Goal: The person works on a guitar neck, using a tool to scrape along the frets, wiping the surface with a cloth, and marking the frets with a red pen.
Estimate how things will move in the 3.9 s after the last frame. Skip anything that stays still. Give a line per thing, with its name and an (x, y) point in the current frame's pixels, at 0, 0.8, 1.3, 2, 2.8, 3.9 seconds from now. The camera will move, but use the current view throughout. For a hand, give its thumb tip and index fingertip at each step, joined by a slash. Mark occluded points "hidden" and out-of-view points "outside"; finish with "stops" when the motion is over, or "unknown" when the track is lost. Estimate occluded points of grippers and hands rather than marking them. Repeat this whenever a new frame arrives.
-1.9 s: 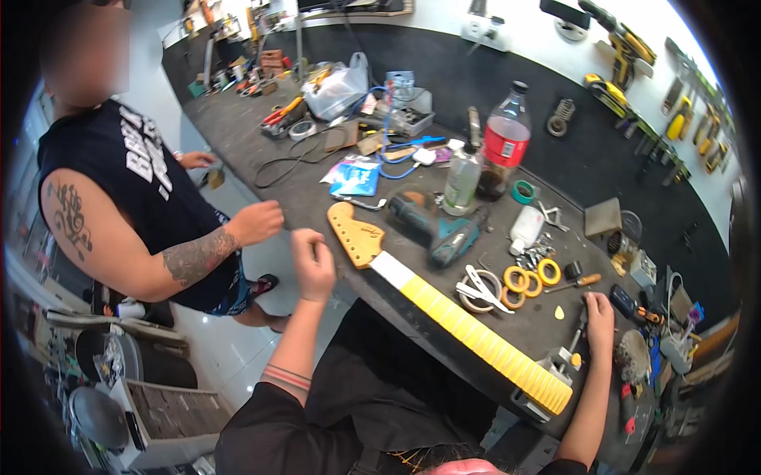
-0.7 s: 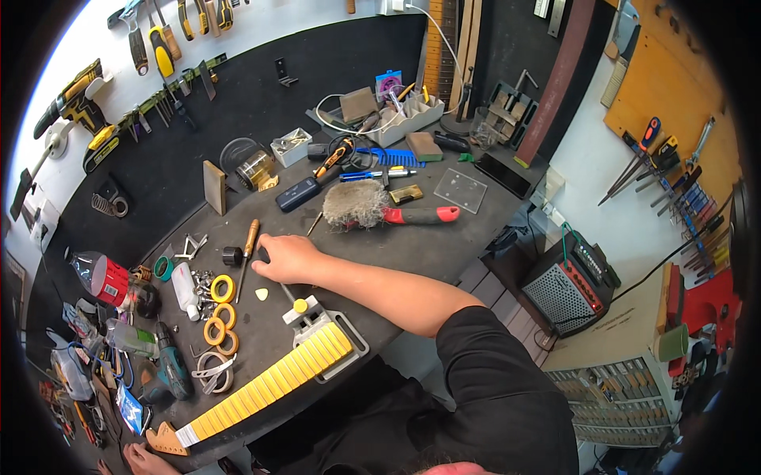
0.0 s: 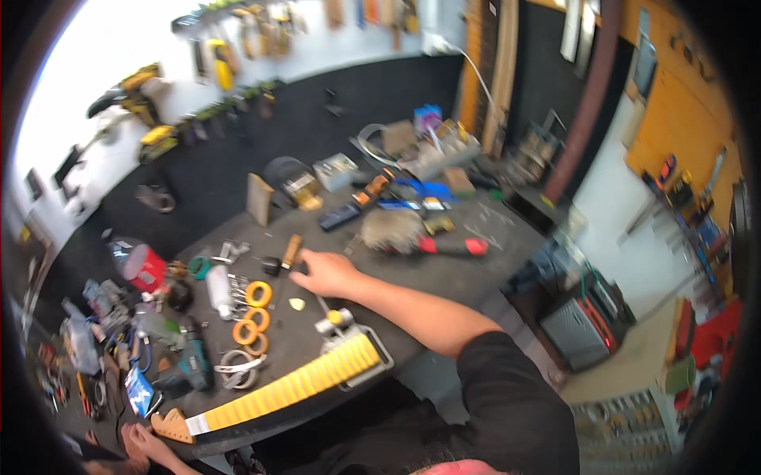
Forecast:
small grey vise with black handle and yellow knob: (338, 331) (349, 314) (348, 308) (346, 323) (343, 330) (343, 330)
left hand: (136, 425)/(134, 424) (146, 413)/(141, 411) (157, 416)/(150, 403) (158, 417)/(154, 408) (73, 403)/(63, 396) unknown
right hand: (294, 277)/(303, 262) (307, 263)/(314, 246) (314, 258)/(321, 243) (315, 262)/(322, 246) (323, 255)/(336, 244) (384, 381)/(419, 348)

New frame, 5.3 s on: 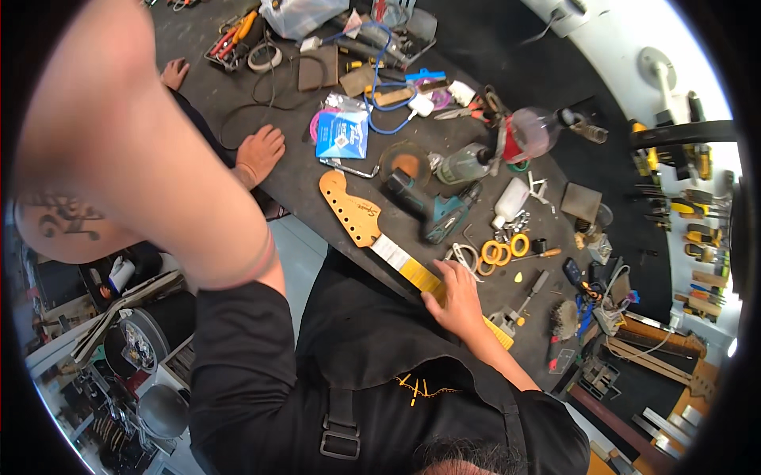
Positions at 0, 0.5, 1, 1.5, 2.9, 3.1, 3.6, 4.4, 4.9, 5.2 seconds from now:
guitar neck with yellow-taped fretboard: (419, 274) (414, 270) (448, 292) (416, 265) (451, 304) (448, 300) (456, 306) (445, 292) (433, 275) (432, 276)
brown wooden neck rest block: hidden (340, 231) (349, 270) (366, 265) (386, 277) stops
small grey vise with black handle and yellow knob: (509, 321) (509, 321) (509, 321) (509, 321) (509, 321) (503, 306) (500, 306) (511, 306) (516, 306) (518, 307)
right hand: (430, 295)/(440, 262) (411, 286)/(424, 252) (391, 255)/(409, 240) (405, 270)/(419, 253) (546, 283)/(554, 274) (541, 266)/(543, 264) (538, 262)/(546, 258) (542, 260)/(548, 255) stops

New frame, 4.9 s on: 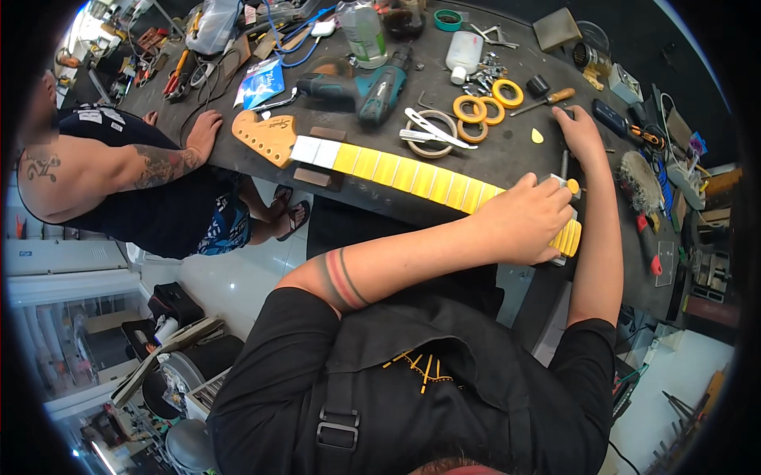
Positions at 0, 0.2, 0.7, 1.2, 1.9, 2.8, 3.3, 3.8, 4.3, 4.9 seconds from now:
guitar neck with yellow-taped fretboard: (410, 177) (402, 173) (407, 173) (415, 169) (414, 162) (411, 158) (409, 171) (435, 179) stops
small grey vise with black handle and yellow knob: (566, 194) (567, 193) (564, 196) (567, 192) (558, 180) (562, 171) (559, 185) stops
left hand: (553, 250)/(558, 217) (544, 251)/(556, 205) (329, 185)/(344, 125) (334, 178)/(344, 116) (342, 184)/(346, 124) (337, 176)/(350, 114) (528, 239)/(547, 192) (550, 249)/(559, 211) stops

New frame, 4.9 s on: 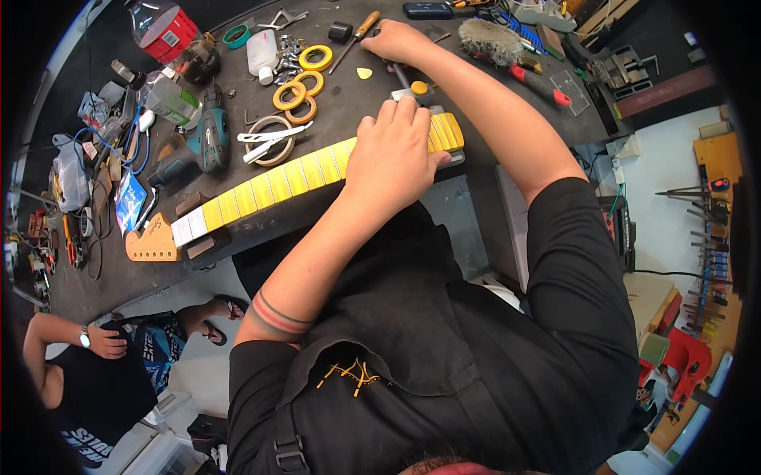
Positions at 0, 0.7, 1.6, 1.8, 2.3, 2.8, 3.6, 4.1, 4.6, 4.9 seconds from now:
guitar neck with yellow-taped fretboard: (297, 176) (245, 201) hidden hidden hidden hidden hidden hidden hidden hidden
left hand: (442, 157)/(423, 119) (435, 160)/(416, 107) (220, 242)/(190, 178) (250, 215)/(210, 151) (244, 202)/(209, 144) (296, 178)/(262, 121) (322, 171)/(306, 129) (248, 114)/(284, 81) (239, 137)/(266, 95) unknown
right hand: (368, 43)/(378, 47) (369, 35)/(379, 26) (386, 103)/(383, 65) (366, 117)/(363, 74) (356, 125)/(356, 75) (324, 167)/(329, 107) (338, 160)/(337, 105) (340, 50)/(337, 48) (319, 50)/(291, 31) unknown

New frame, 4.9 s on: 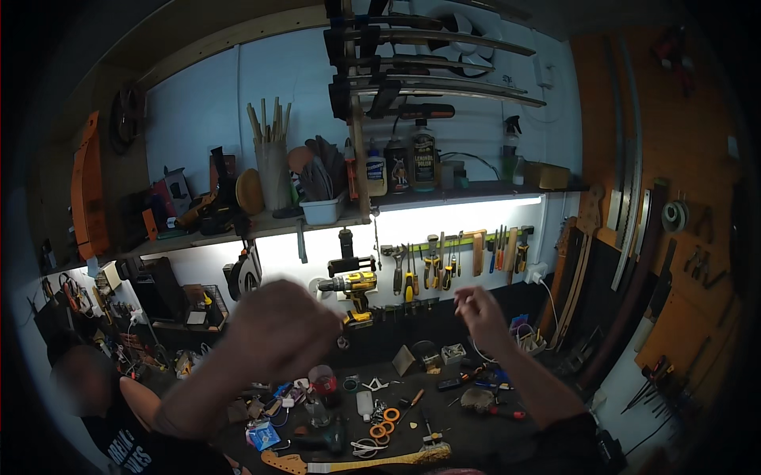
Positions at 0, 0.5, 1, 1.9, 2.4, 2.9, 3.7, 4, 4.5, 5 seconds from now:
bar clamp with black and orange handle: (407, 64) (407, 55) (387, 57) (377, 60) (393, 25) (363, 328) outside outside outside (444, 474)
left hand: (332, 331)/(334, 321) (370, 48)/(381, 47) (372, 50)/(374, 50) (364, 51)/(365, 52) (353, 33)/(355, 26) unknown
right hand: (463, 303)/(457, 297) (437, 100)/(444, 85) (408, 56)/(397, 63) (404, 68)/(400, 58) (451, 143)/(459, 121) (420, 364)/(420, 363) outside outside outside (451, 473)/(446, 473)

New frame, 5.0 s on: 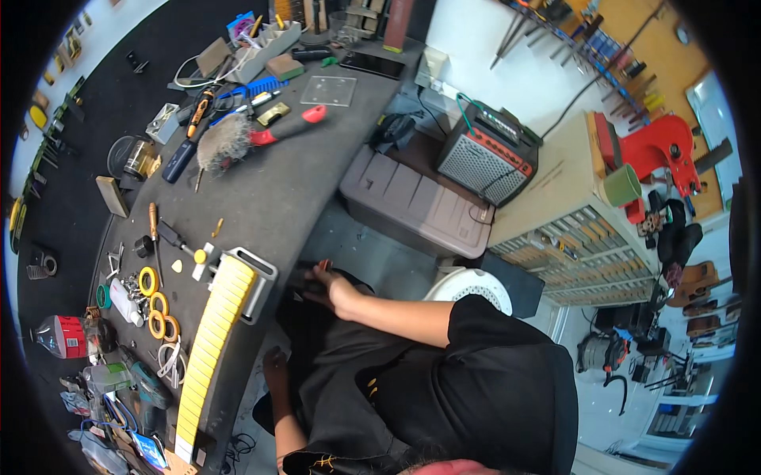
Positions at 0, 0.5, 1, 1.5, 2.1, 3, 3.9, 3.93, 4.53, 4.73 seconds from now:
bar clamp with black and orange handle: (312, 275) (331, 265) (316, 268) (318, 268) (315, 266) (288, 261) (295, 260) (296, 259) (309, 246) (311, 247)
left hand: (280, 354)/(280, 350) (355, 283)/(321, 252) (338, 276)/(314, 269) (351, 281)/(345, 258) (331, 269)/(338, 261) (292, 265)/(298, 255) (318, 261)/(312, 253) (319, 261)/(313, 253) (314, 262)/(318, 275) (320, 263)/(323, 267)
right hand: (316, 268)/(310, 271) (329, 275)/(339, 268) (312, 272)/(324, 263) (314, 275)/(331, 265) (313, 272)/(328, 264) (276, 268)/(272, 253) (282, 265)/(276, 250) (282, 265)/(275, 250) (320, 245)/(312, 245) (307, 249)/(298, 261)

